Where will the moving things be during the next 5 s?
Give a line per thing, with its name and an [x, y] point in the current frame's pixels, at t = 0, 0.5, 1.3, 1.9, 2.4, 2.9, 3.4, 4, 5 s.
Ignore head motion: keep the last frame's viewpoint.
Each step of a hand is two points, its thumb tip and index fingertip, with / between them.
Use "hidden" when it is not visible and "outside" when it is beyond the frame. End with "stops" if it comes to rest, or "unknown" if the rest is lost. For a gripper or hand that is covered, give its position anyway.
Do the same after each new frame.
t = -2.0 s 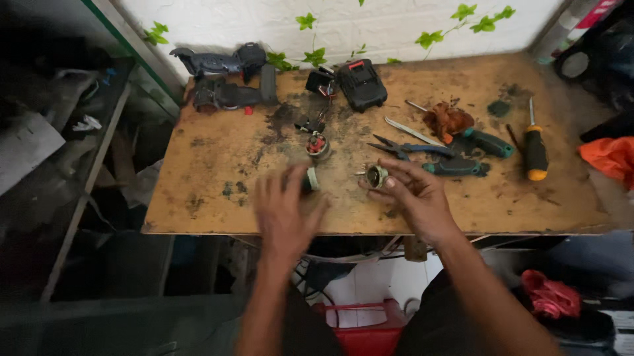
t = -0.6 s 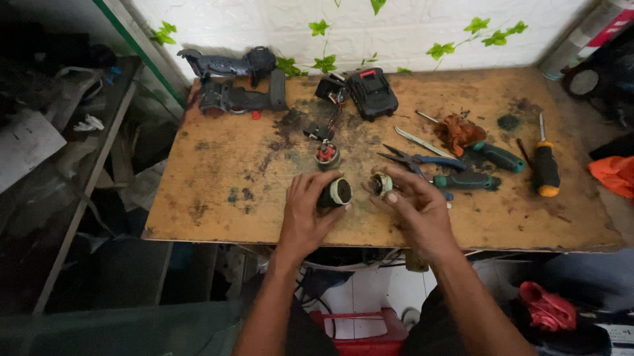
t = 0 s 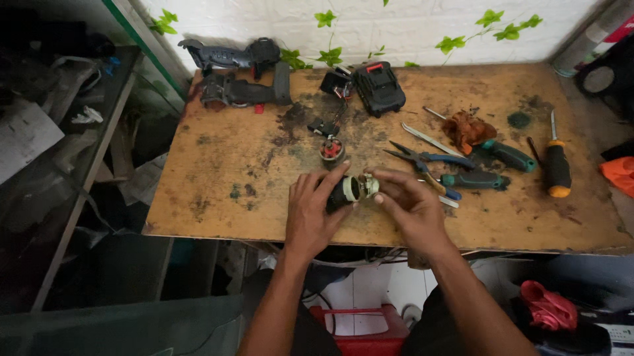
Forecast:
left hand: [355, 207]/[348, 164] [357, 211]/[340, 176] [355, 214]/[344, 177] [358, 213]/[342, 174] [344, 216]/[336, 174] [337, 219]/[335, 174] [340, 212]/[334, 178] [345, 216]/[337, 180] [350, 216]/[338, 183]
right hand: [376, 199]/[380, 173] [370, 201]/[367, 176] [367, 204]/[364, 179] [367, 204]/[364, 181] [366, 204]/[364, 180] [368, 202]/[365, 179] stops

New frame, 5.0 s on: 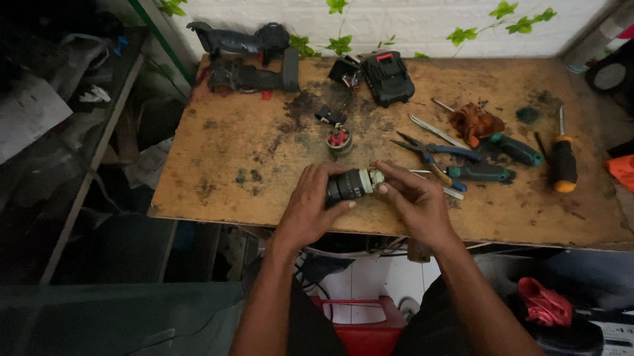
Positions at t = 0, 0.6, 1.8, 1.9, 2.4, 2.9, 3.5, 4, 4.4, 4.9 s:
black drill chuck assembly with pale collar: [348, 185] [348, 183] [346, 184] [346, 187] [335, 191] stops
small pale green gearbox housing: [376, 178] [376, 177] [374, 179] [372, 180] [367, 186] [370, 183] [373, 184] [369, 186] [367, 187] [363, 190]
left hand: [357, 204]/[345, 170] [355, 200]/[348, 167] [359, 205]/[351, 166] [363, 216]/[352, 167] [354, 215]/[350, 169] [357, 214]/[353, 169] [356, 208]/[354, 170] [359, 217]/[351, 171] stops
right hand: [380, 187]/[377, 163] [378, 189]/[378, 163] [379, 191]/[378, 163] [375, 194]/[374, 166] [370, 199]/[367, 170] [376, 197]/[371, 171] [377, 195]/[375, 170] [373, 198]/[367, 174] [369, 198]/[363, 176] [366, 203]/[361, 180]

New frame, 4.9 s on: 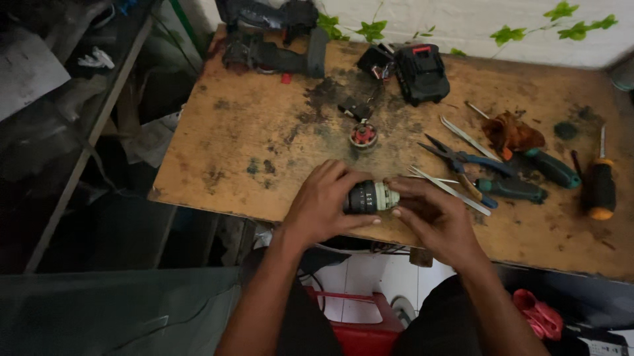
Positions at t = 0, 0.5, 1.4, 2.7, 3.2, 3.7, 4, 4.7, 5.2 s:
small pale green gearbox housing: [390, 197] [392, 197] [391, 197] [390, 196] [378, 213] [384, 214] [385, 213] [387, 213] [411, 198]
left hand: [380, 224]/[373, 177] [379, 223]/[375, 178] [379, 223]/[376, 177] [379, 215]/[372, 179] [357, 217]/[372, 190] [352, 223]/[373, 190] [354, 223]/[371, 195] [352, 222]/[374, 195] [346, 221]/[377, 201]
right hand: [391, 211]/[389, 185] [391, 211]/[389, 185] [390, 209]/[390, 184] [390, 211]/[388, 181] [377, 228]/[389, 199] [382, 230]/[396, 205] [380, 230]/[398, 204] [384, 227]/[402, 201] [406, 211]/[431, 192]

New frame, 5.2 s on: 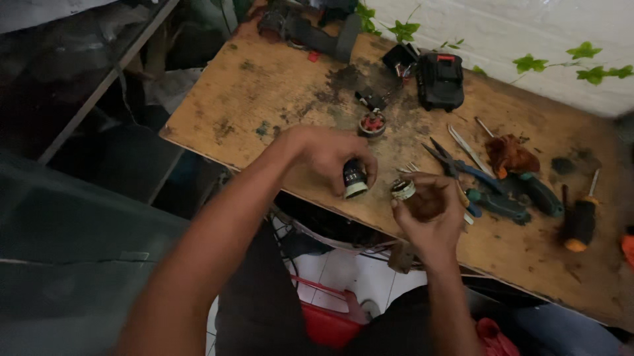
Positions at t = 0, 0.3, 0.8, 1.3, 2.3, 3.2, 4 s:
small pale green gearbox housing: [402, 189] [407, 187] [406, 189] [381, 198] [368, 196] stops
left hand: [337, 198]/[370, 186] [338, 201]/[371, 188] [336, 198]/[369, 183] [343, 204]/[374, 186] [347, 203]/[374, 184] stops
right hand: [395, 201]/[422, 187] [401, 196]/[425, 183] [402, 203]/[425, 187] [375, 207]/[393, 189] [361, 208]/[378, 190] [356, 208]/[378, 193] [360, 207]/[379, 199]

